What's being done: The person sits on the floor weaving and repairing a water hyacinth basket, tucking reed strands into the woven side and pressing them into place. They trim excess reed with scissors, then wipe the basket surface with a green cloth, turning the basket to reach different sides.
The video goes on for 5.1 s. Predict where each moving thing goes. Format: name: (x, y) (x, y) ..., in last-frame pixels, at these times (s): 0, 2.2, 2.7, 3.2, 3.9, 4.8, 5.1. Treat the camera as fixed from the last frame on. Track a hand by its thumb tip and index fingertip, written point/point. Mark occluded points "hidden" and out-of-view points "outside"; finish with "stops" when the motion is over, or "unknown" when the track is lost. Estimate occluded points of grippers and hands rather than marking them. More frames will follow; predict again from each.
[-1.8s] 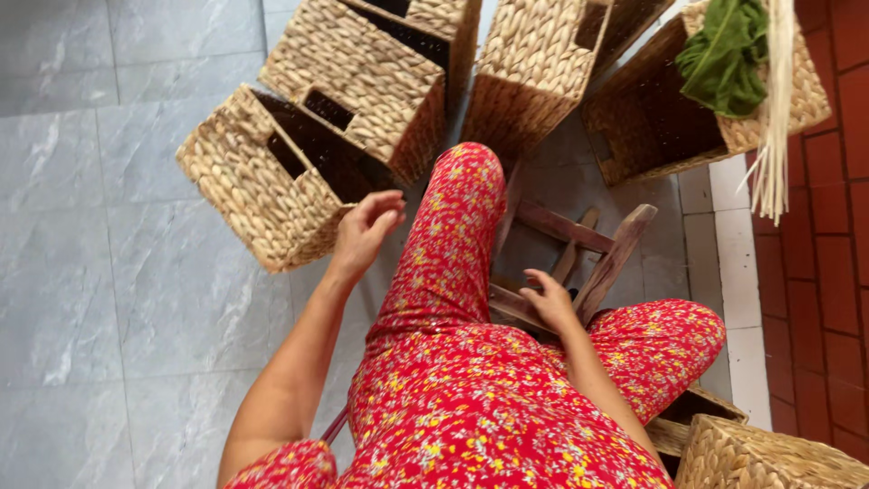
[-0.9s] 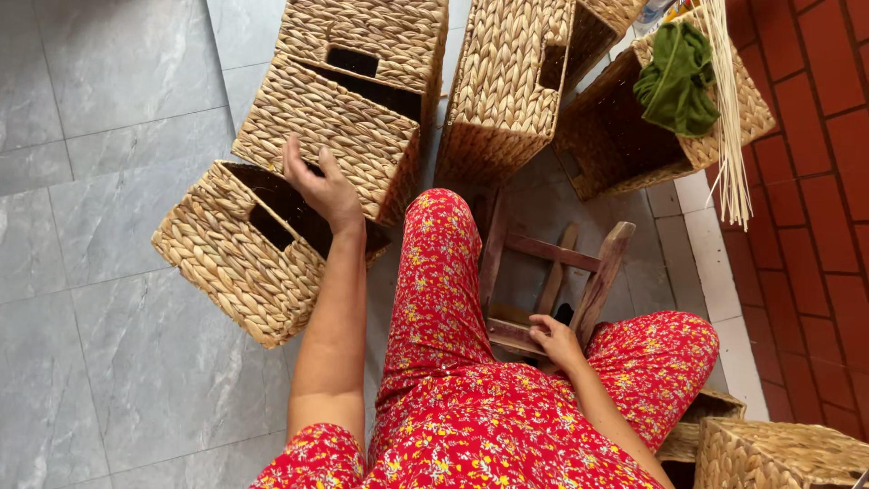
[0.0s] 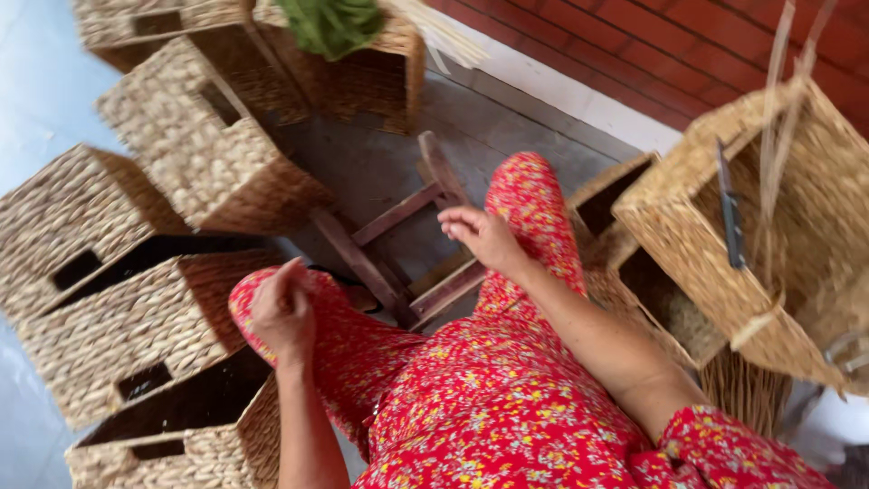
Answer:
woven water hyacinth basket: (79, 224) (79, 224) (79, 224) (57, 223) (13, 193) (116, 167) (251, 192)
metal scissors: (847, 353) hidden (444, 224) (332, 255) (343, 241) (138, 414) outside
left hand: (294, 279)/(296, 264) (170, 249)/(151, 242) (111, 264)/(121, 253) (11, 262)/(67, 265) (6, 204)/outside (219, 306)/(111, 280) (307, 339)/(223, 294)

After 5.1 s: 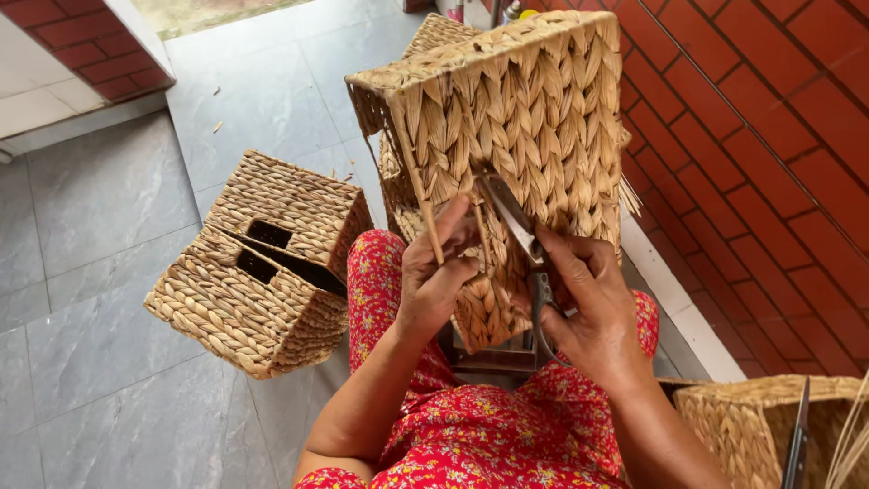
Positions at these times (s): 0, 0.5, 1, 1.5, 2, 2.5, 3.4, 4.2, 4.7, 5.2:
woven water hyacinth basket: (502, 163) (557, 315) (564, 371) (557, 360) (548, 346) (546, 339) (557, 335) (510, 341) (495, 344) (519, 363)
metal scissors: (535, 258) (587, 432) (591, 483) outside (573, 356) (527, 328) (556, 331) outside outside hidden
left hand: (468, 265)/(461, 196) (483, 380)/(500, 306) (493, 432)/(517, 365) (496, 367)/(505, 345) (490, 352)/(498, 334) (496, 361)/(513, 333) (531, 319)/(529, 313) (464, 361)/(465, 339) (446, 359)/(446, 341) (470, 372)/(470, 363)
right hand: (538, 304)/(543, 234) (554, 455)/(588, 381) outside/(588, 437) outside/(654, 437) (561, 347)/(560, 314) (523, 339)/(530, 303) (554, 333)/(552, 303) outside outside outside

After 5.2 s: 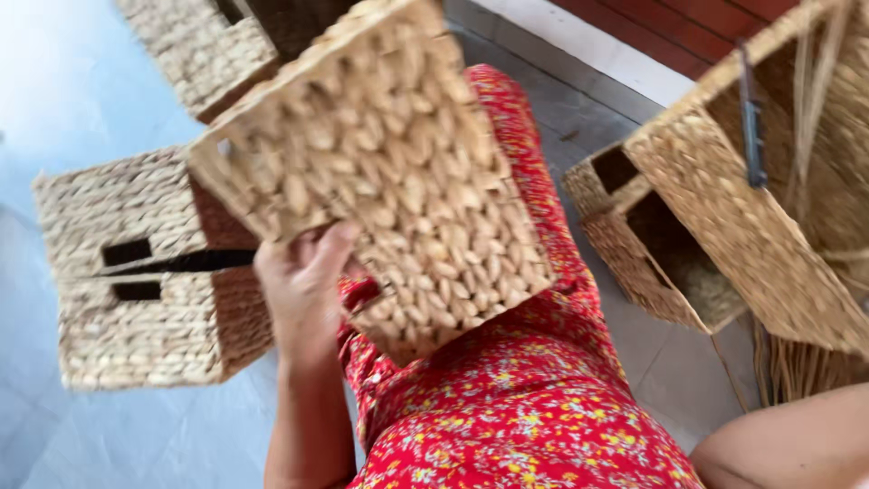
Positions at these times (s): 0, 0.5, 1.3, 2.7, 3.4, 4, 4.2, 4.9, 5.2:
woven water hyacinth basket: (387, 183) (395, 163) (424, 170) (428, 157) (442, 153) (437, 161) (441, 164) (439, 173) (445, 175)
left hand: (342, 228)/(338, 219) (377, 216)/(374, 203) (410, 228)/(404, 213) (404, 200)/(401, 181) (423, 195)/(420, 175) (422, 218)/(418, 210) (422, 218)/(420, 212) (368, 249)/(424, 198) (349, 240)/(411, 196)
right hand: (803, 224)/(821, 211) (391, 189)/(374, 173) (420, 217)/(431, 199) (421, 193)/(428, 173) (436, 185)/(433, 168) (419, 190)/(422, 179) (424, 215)/(431, 197) (425, 204)/(422, 194) (427, 204)/(425, 194)

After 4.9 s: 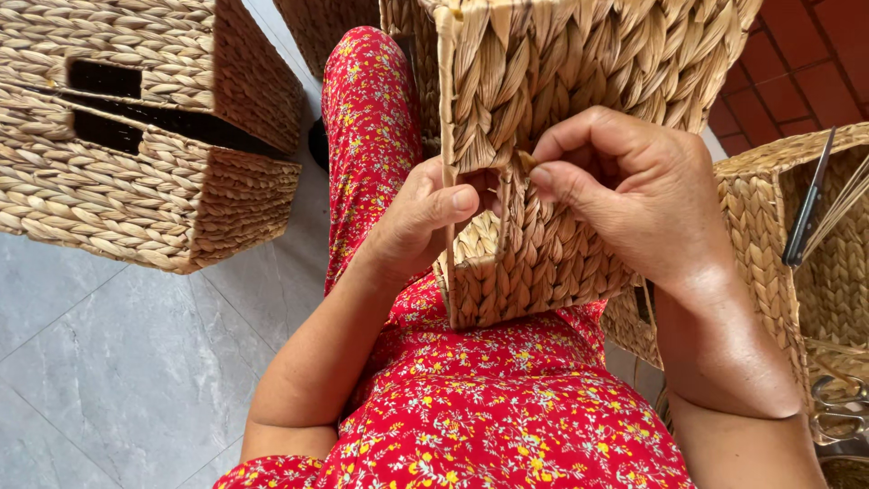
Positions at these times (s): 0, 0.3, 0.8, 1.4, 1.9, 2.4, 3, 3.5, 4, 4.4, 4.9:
woven water hyacinth basket: (563, 143) (563, 147) (563, 141) (562, 140) (559, 134) (552, 135) (542, 141) (526, 144) (538, 142) (551, 142) (598, 109)
left hand: (466, 193)/(516, 161) (436, 174)/(503, 153) (494, 170)/(503, 148) (496, 174)/(505, 124) (493, 174)/(501, 142) (490, 182)/(489, 118) (483, 184)/(481, 113) (469, 199)/(471, 198) (398, 155)/(473, 162) (464, 164)/(482, 136) (483, 189)/(475, 198)
right hand: (537, 169)/(539, 157) (530, 169)/(535, 158) (530, 168)/(532, 153) (527, 162)/(536, 157) (528, 173)/(542, 159) (526, 178)/(535, 166) (519, 176)/(536, 163) (595, 161)/(609, 126) (662, 170)/(673, 141) (660, 140)/(677, 80) (680, 137)/(686, 99)

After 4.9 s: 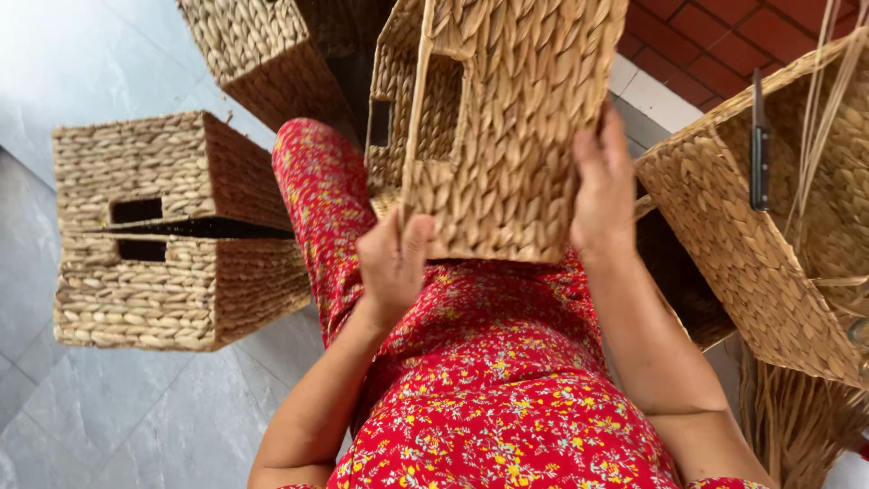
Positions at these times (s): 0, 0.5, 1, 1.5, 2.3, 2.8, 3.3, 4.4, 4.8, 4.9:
woven water hyacinth basket: (502, 122) (418, 151) (458, 195) (432, 127) outside outside (438, 67) (371, 98) stops
green cloth: hidden outside outside outside outside outside outside (418, 176) (437, 189) (442, 196)
left hand: (419, 218)/(420, 228) (253, 179)/(252, 201) (335, 254)/(319, 252) (311, 169)/(302, 181) outside/(281, 25) outside/(287, 20) outside/(287, 2) (333, 179)/(368, 168) (223, 183)/(272, 179) (277, 199)/(299, 189)
right hand: (584, 125)/(593, 90) (538, 250)/(531, 213) (627, 228)/(610, 176) outside/(552, 10) outside outside outside (478, 200)/(465, 170) (551, 170)/(549, 155) (559, 194)/(561, 177)

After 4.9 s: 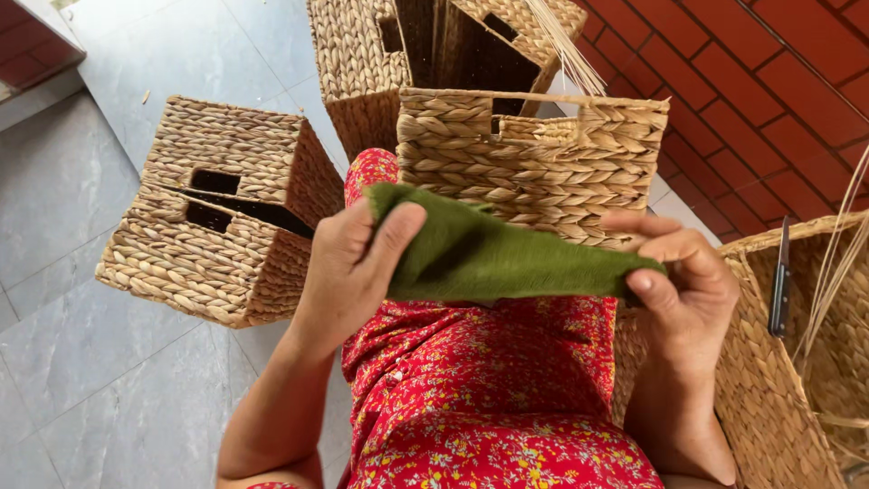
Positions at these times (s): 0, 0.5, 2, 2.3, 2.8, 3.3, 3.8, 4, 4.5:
woven water hyacinth basket: (530, 170) (530, 170) (530, 170) (530, 170) (530, 170) (530, 170) (521, 195) (528, 203) (531, 211)
green cloth: (502, 255) (517, 383) (526, 131) (519, 210) (514, 224) (595, 231) (573, 234) (513, 224) (601, 217)
left hand: (415, 219)/(424, 216) (417, 422)/(408, 358) (440, 19)/(421, 1) (421, 250)/(443, 209) (444, 209)/(428, 182) (570, 191)/(573, 131) (422, 95)/(437, 109) (429, 109)/(445, 124) (454, 140)/(453, 149)
right hand: (637, 280)/(640, 267) (690, 385)/(684, 360) (731, 3)/outside (659, 242)/(670, 225) (569, 259)/(580, 215) (718, 234)/(725, 199) (507, 263)/(555, 197) (480, 248)/(481, 192) (596, 255)/(578, 214)

